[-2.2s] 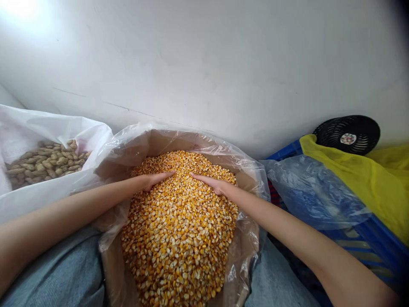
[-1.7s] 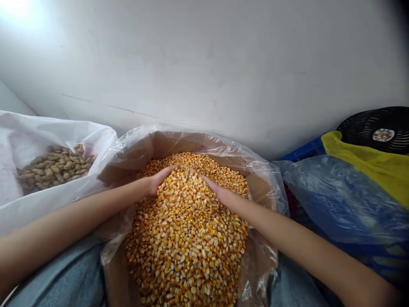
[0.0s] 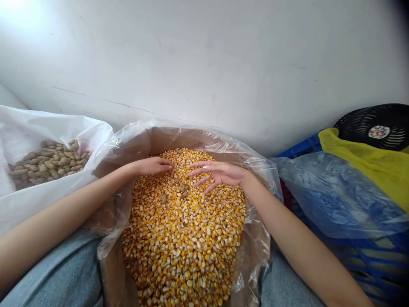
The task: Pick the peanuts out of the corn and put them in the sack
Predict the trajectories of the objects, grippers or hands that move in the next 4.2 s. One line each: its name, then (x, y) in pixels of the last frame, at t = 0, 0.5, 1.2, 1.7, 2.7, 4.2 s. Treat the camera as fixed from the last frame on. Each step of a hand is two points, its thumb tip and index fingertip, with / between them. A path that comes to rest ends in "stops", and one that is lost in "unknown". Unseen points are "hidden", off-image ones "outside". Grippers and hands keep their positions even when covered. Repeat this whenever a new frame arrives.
handful of peanuts in shells: (185, 192) (185, 192) (185, 192) (183, 191) (204, 166) (194, 169)
left hand: (173, 170)/(176, 167) (176, 172)/(178, 171) (173, 158)/(176, 159) (171, 202)/(162, 198) (174, 154)/(174, 152) (202, 151)/(205, 153)
right hand: (205, 168)/(191, 167) (202, 167)/(194, 162) (198, 161)/(192, 166) (178, 187)/(183, 186) (202, 149)/(200, 165) (192, 156)/(188, 164)

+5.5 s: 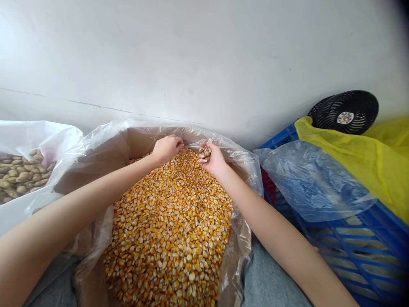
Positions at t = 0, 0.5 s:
handful of peanuts in shells: (206, 153) (215, 148)
left hand: (184, 145)/(183, 146) (185, 172)/(182, 169)
right hand: (205, 144)/(203, 145) (217, 141)/(216, 141)

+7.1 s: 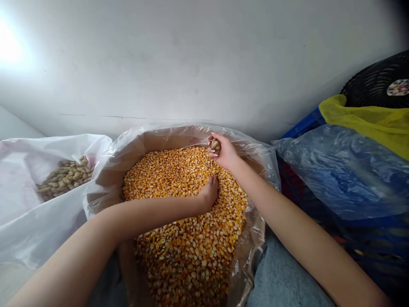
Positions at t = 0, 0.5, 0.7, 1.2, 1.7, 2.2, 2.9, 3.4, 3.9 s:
handful of peanuts in shells: (215, 145) (219, 145) (217, 144) (216, 144) (205, 157) (202, 152) (197, 162) (229, 137) (234, 134)
right hand: (212, 135)/(211, 139) (216, 135)/(216, 139) (214, 132)/(213, 137) (213, 132)/(211, 137) (200, 144)/(199, 151) (199, 141)/(198, 148) (189, 150)/(189, 156) (231, 128)/(227, 130) (238, 122)/(234, 125)

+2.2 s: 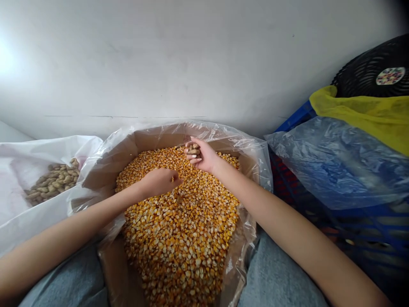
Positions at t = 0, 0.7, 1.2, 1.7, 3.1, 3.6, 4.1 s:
handful of peanuts in shells: (194, 150) (189, 161) (221, 134) (225, 131) (222, 133) (220, 135) (202, 150)
left hand: (184, 181)/(175, 184) (185, 158)/(185, 148) (188, 160)/(186, 155) (204, 184)/(207, 187) (203, 167)/(214, 181) (204, 186)/(205, 181) (192, 147)/(192, 149)
right hand: (191, 139)/(189, 146) (181, 148)/(180, 155) (223, 124)/(218, 126) (229, 118)/(225, 122) (225, 117)/(217, 121) (222, 118)/(211, 122) (198, 139)/(196, 144)

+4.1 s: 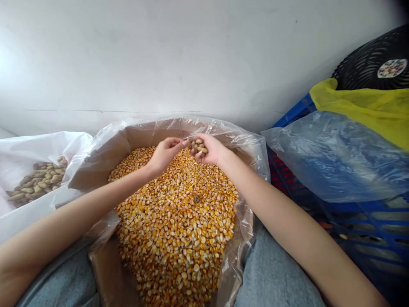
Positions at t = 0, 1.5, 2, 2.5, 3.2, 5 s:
handful of peanuts in shells: (198, 147) (188, 149) (199, 123) (200, 117) (194, 124) (189, 127)
left hand: (188, 144)/(187, 146) (179, 138)/(181, 129) (179, 162)/(177, 157) (201, 183)/(207, 186) (172, 152)/(170, 150) unknown
right hand: (194, 135)/(192, 140) (184, 128)/(180, 142) (197, 106)/(188, 115) (200, 103)/(193, 111) (192, 113)/(189, 118) (187, 113)/(181, 119)

